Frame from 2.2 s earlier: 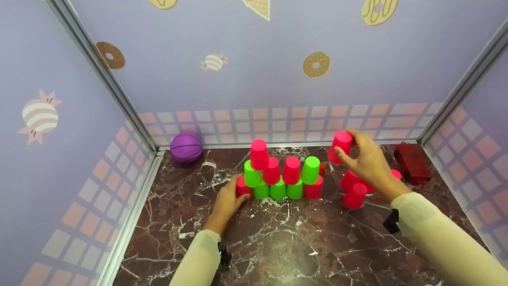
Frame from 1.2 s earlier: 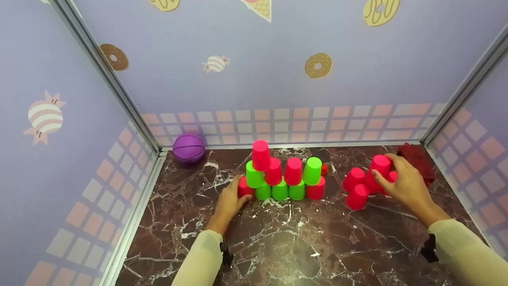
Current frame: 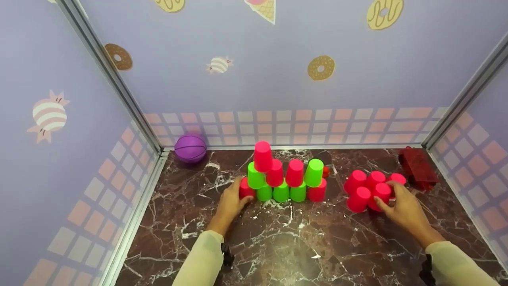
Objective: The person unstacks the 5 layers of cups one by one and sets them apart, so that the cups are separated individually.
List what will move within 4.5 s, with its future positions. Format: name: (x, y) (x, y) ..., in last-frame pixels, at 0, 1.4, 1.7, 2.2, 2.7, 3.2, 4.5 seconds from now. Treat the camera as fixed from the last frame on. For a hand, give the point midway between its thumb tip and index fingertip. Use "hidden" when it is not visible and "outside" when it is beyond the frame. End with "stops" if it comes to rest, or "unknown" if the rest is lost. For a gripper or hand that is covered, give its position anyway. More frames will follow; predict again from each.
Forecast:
red plastic cup: (263, 156) (263, 156) (263, 156) (263, 156) (263, 156) (263, 156) (289, 145)
right hand: (377, 188) (377, 183) (369, 169) (334, 148) (292, 140) (263, 141) (286, 135)

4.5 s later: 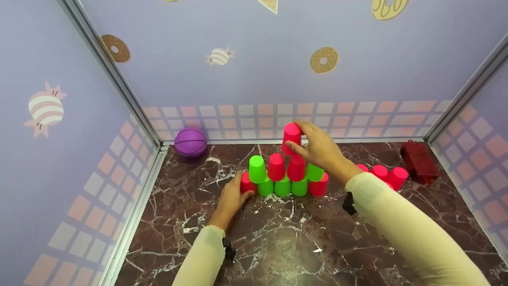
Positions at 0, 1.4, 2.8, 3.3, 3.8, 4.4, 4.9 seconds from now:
red plastic cup: (291, 139) (393, 171) (404, 194) stops
right hand: (288, 129) (390, 159) (399, 186) (402, 178) (381, 157) (333, 149) (314, 155)

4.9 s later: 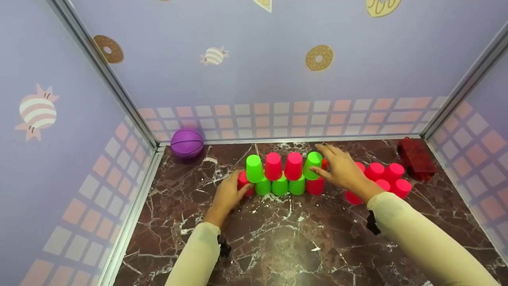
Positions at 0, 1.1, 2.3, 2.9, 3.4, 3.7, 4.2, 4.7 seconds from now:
green plastic cup: (313, 165) (334, 166) (370, 192) (364, 207) (363, 209) stops
right hand: (310, 154) (331, 156) (367, 182) (361, 199) (360, 201) (361, 193) (338, 166) (303, 158)

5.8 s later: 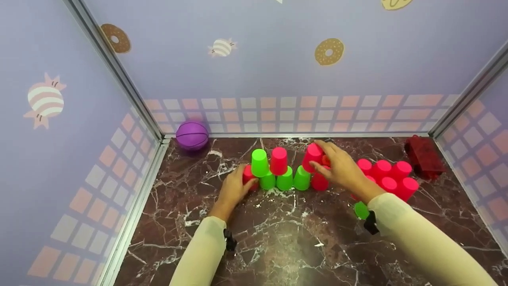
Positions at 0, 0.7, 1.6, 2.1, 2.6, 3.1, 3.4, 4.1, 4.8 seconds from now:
red plastic cup: (313, 157) (354, 166) (404, 191) (396, 203) (395, 202) (387, 201) stops
right hand: (309, 149) (352, 158) (397, 182) (391, 195) (389, 198) (392, 189) (388, 173) (333, 150) (290, 153)

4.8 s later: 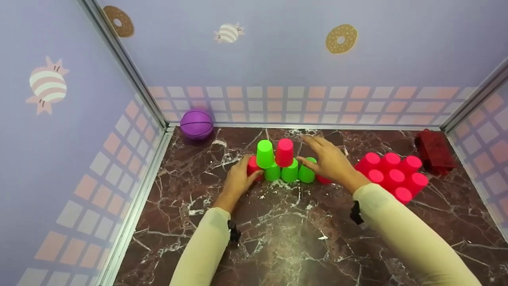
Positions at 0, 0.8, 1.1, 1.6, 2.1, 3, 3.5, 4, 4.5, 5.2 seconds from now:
red plastic cup: (284, 153) (283, 153) (288, 151) (314, 149) (355, 157) (413, 172) (429, 187) (427, 197) (423, 203) (421, 204)
right hand: (296, 145) (278, 144) (283, 142) (311, 142) (354, 150) (408, 169) (426, 178) (426, 189) (419, 196) (420, 191)

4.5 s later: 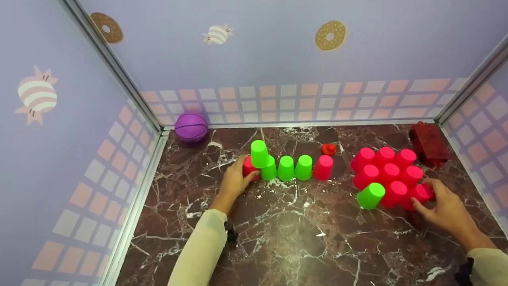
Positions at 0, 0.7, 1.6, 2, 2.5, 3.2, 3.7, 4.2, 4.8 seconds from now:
green plastic cup: (259, 154) (259, 154) (259, 154) (259, 154) (259, 154) (259, 154) (275, 152) (318, 159) (358, 180)
right hand: (414, 189) (415, 184) (344, 146) (295, 146) (262, 148) (253, 148) (271, 146) (314, 153) (357, 175)

